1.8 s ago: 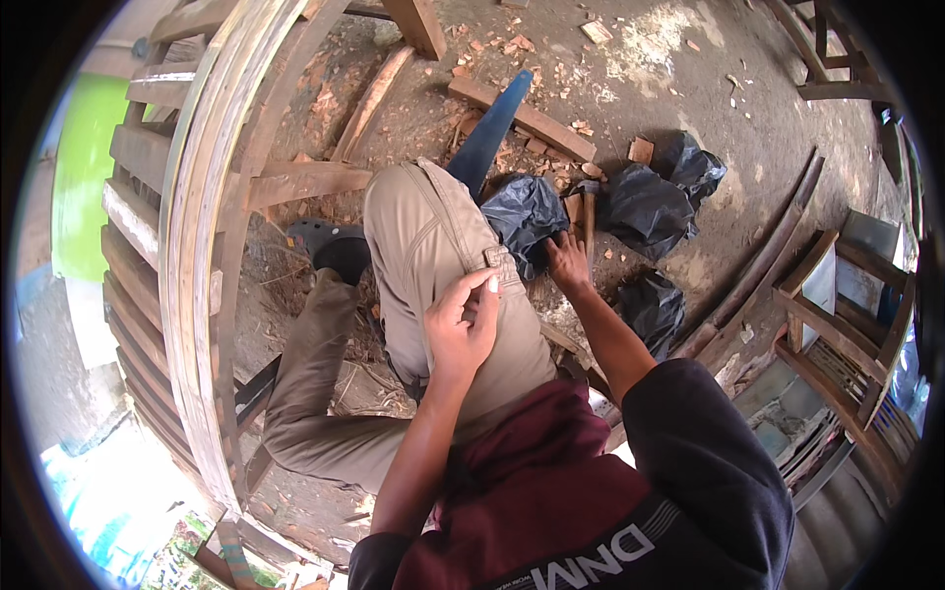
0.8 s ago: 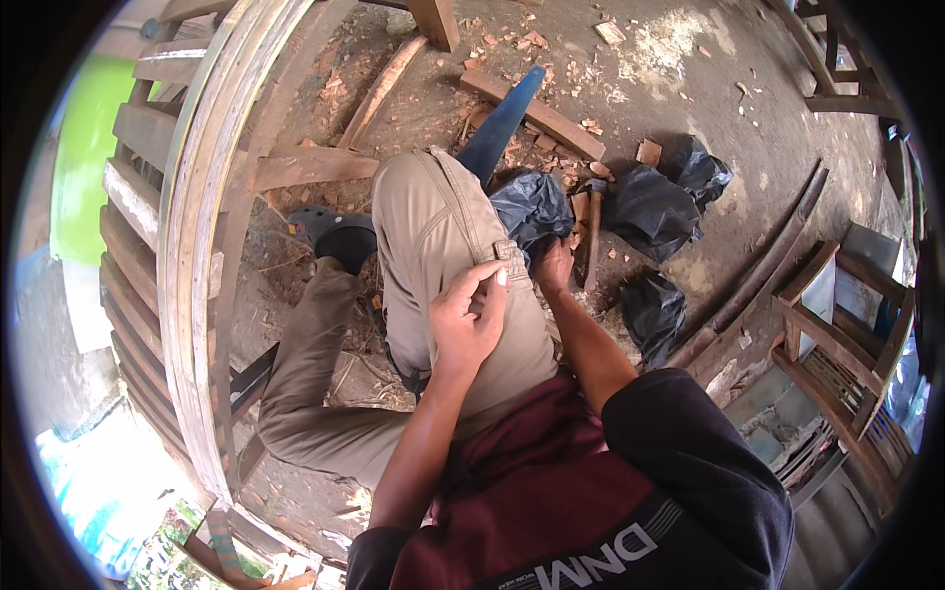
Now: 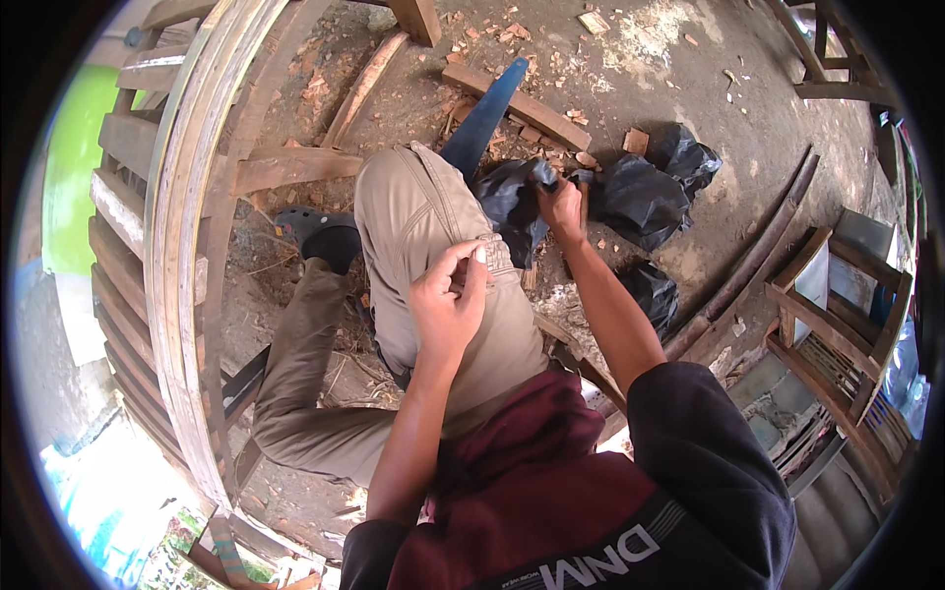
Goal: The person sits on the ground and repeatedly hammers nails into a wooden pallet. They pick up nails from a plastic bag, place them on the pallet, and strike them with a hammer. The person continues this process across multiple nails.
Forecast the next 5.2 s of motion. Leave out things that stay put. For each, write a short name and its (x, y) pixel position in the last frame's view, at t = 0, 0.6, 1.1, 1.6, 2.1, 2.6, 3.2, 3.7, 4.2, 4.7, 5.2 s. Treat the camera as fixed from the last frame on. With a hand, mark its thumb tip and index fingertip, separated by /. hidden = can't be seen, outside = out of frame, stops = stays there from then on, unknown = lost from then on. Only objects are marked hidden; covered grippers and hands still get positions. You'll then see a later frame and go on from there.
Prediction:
claw hammer with wooden handle: (583, 206) (583, 206) (583, 206) (583, 206) (583, 206) (583, 206) (582, 200) (577, 155) (292, 221) (326, 363) (325, 353)
left hand: (481, 254)/(483, 245) (480, 256)/(482, 247) (483, 252)/(484, 243) (484, 255)/(483, 244) (500, 244)/(497, 228) (524, 228)/(531, 217) (512, 222)/(511, 210) (263, 261)/(255, 245) (217, 376)/(213, 368) (162, 415)/(160, 411) (169, 403)/(171, 398)
right hand: (537, 187)/(549, 180) (539, 224)/(540, 232) (536, 206)/(533, 200) (539, 214)/(532, 205) (528, 223)/(530, 226) (538, 230)/(535, 235) (567, 226)/(579, 230) (560, 186)/(557, 199) (335, 274)/(351, 270) (363, 380)/(381, 367) (360, 372)/(375, 363)

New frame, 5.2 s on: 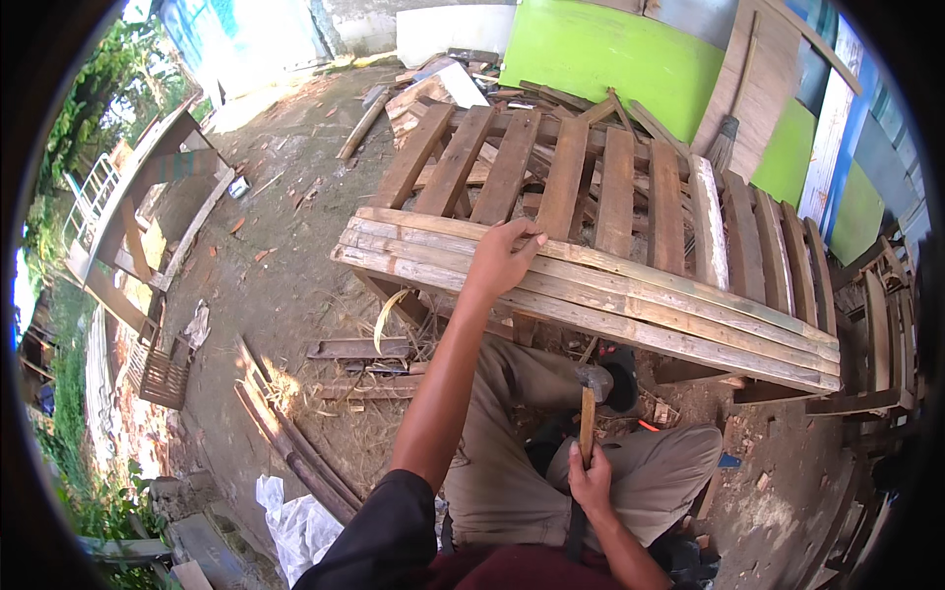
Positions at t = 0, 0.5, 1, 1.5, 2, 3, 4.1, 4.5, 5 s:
claw hammer with wooden handle: (588, 416) (589, 417) (599, 413) (597, 413) (677, 420) (826, 317) (815, 349) (811, 338) (815, 336)
left hand: (542, 236)/(535, 232) (566, 226)/(561, 226) (590, 239)/(582, 234) (598, 246)/(587, 239) (593, 240)/(590, 237) (789, 298)/(785, 298) (776, 315)/(777, 309) stops
right hand: (571, 447)/(573, 454) (574, 446)/(576, 454) (581, 443)/(580, 457) (578, 442)/(578, 457) (649, 441)/(649, 443) (809, 330)/(798, 332) (800, 377)/(790, 392) (802, 369)/(797, 386) (808, 365)/(805, 380)

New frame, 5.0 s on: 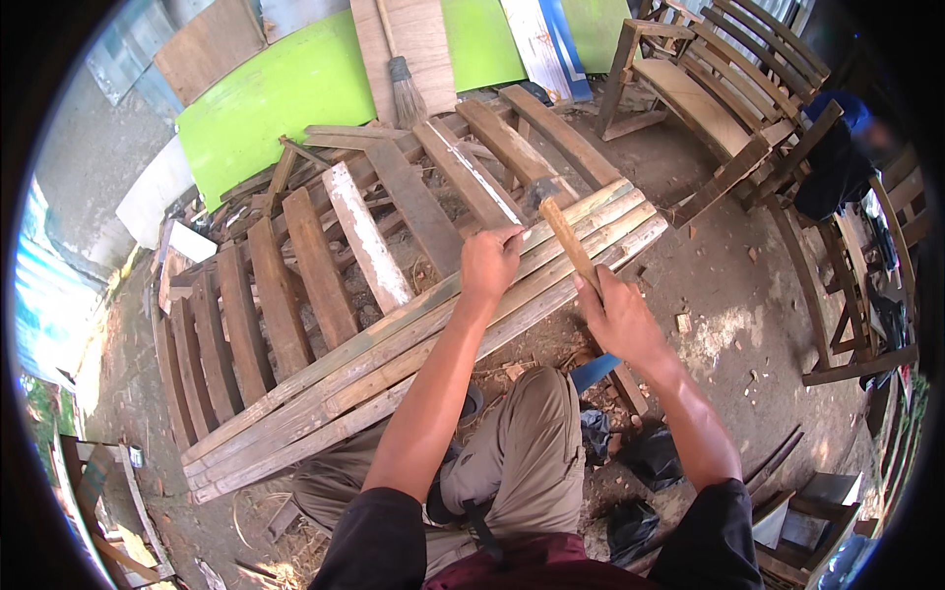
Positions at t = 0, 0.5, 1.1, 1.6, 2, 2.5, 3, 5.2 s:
claw hammer with wooden handle: (565, 237) (563, 235) (580, 211) (557, 231) (568, 203) (582, 207) (572, 215) (575, 238)
left hand: (522, 235)/(520, 227) (521, 236)/(519, 228) (527, 243)/(519, 225) (552, 283)/(502, 229) stops
right hand: (579, 278)/(595, 286) (577, 282)/(593, 286) (585, 263)/(598, 281) (572, 271)/(588, 286) (581, 255)/(598, 272) (594, 255)/(612, 278) (589, 266)/(606, 278) (583, 288)/(599, 298)

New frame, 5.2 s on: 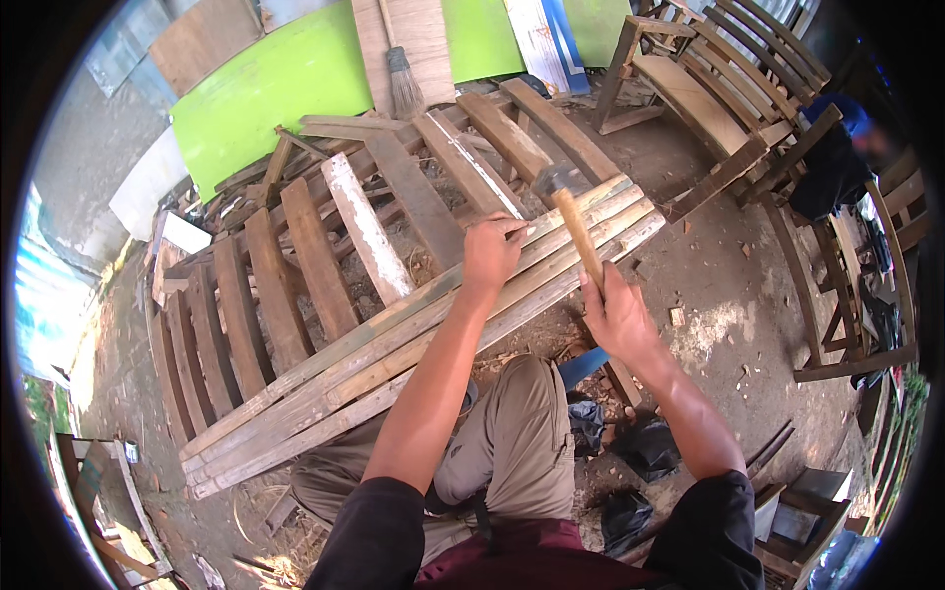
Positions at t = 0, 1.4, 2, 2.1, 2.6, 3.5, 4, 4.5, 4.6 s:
claw hammer with wooden handle: (576, 227) (579, 196) (591, 218) (587, 225) (564, 332) (548, 336) (553, 334) (566, 350) (549, 326)
left hand: (526, 229)/(524, 221) (491, 193)/(465, 177) (492, 218)/(459, 199) (481, 215)/(449, 200) (484, 217)/(463, 236) (481, 217)/(472, 245) stops
right hand: (583, 277)/(598, 287) (573, 224)/(568, 251) (586, 244)/(576, 274) (578, 252)/(570, 279) (544, 351)/(557, 367) (529, 354)/(538, 363) (536, 362)/(541, 363) (538, 351)/(547, 359) (544, 355)/(551, 362)

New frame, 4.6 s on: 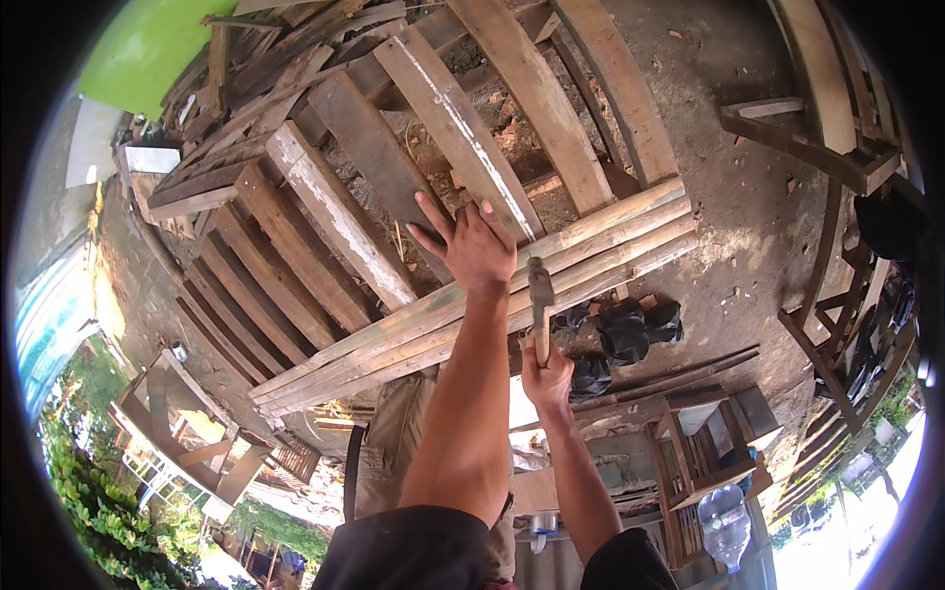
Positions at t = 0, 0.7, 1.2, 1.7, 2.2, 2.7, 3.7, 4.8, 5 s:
claw hammer with wooden handle: (540, 316) (534, 348) (537, 321) (541, 357) (535, 372) (547, 351) (549, 345) (562, 372) (563, 363)

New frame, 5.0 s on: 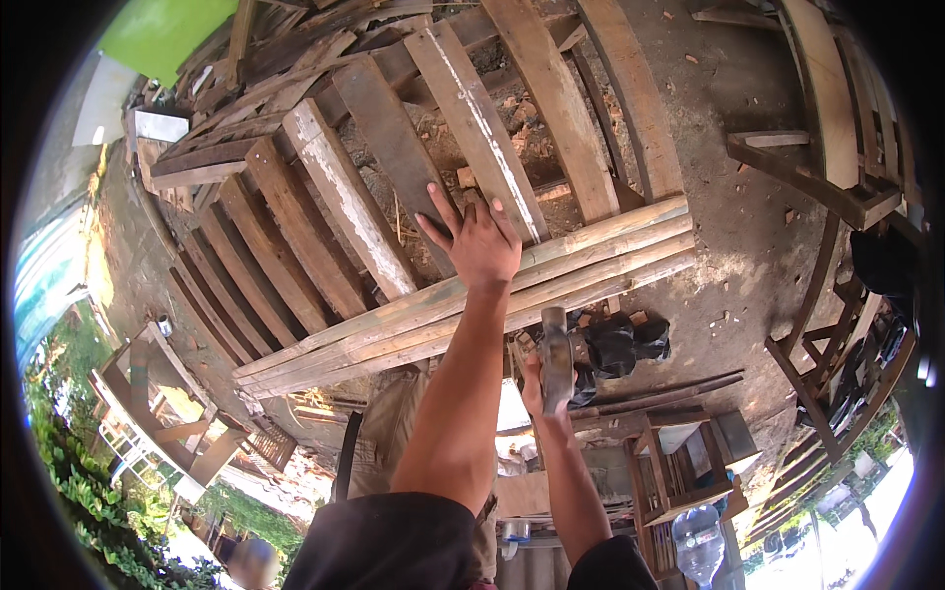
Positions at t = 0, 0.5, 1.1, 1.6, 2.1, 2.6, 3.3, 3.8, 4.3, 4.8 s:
claw hammer with wooden handle: (554, 369) (540, 333) (579, 333) (560, 326) (551, 372) (550, 300) (547, 292) (564, 380) (582, 333) (565, 300)
left hand: (496, 201)/(488, 208) (497, 201)/(488, 206) (497, 199)/(487, 195) (465, 221)/(432, 194) (460, 218)/(406, 202) (462, 218)/(408, 202) unknown
right hand: (530, 348)/(534, 359) (529, 350)/(532, 360) (538, 342)/(535, 363) (553, 375)/(532, 378) (532, 383)/(518, 378) (543, 351)/(531, 355) (538, 346)/(529, 357) (540, 364)/(525, 370) (547, 354)/(534, 359) (529, 339)/(521, 356)

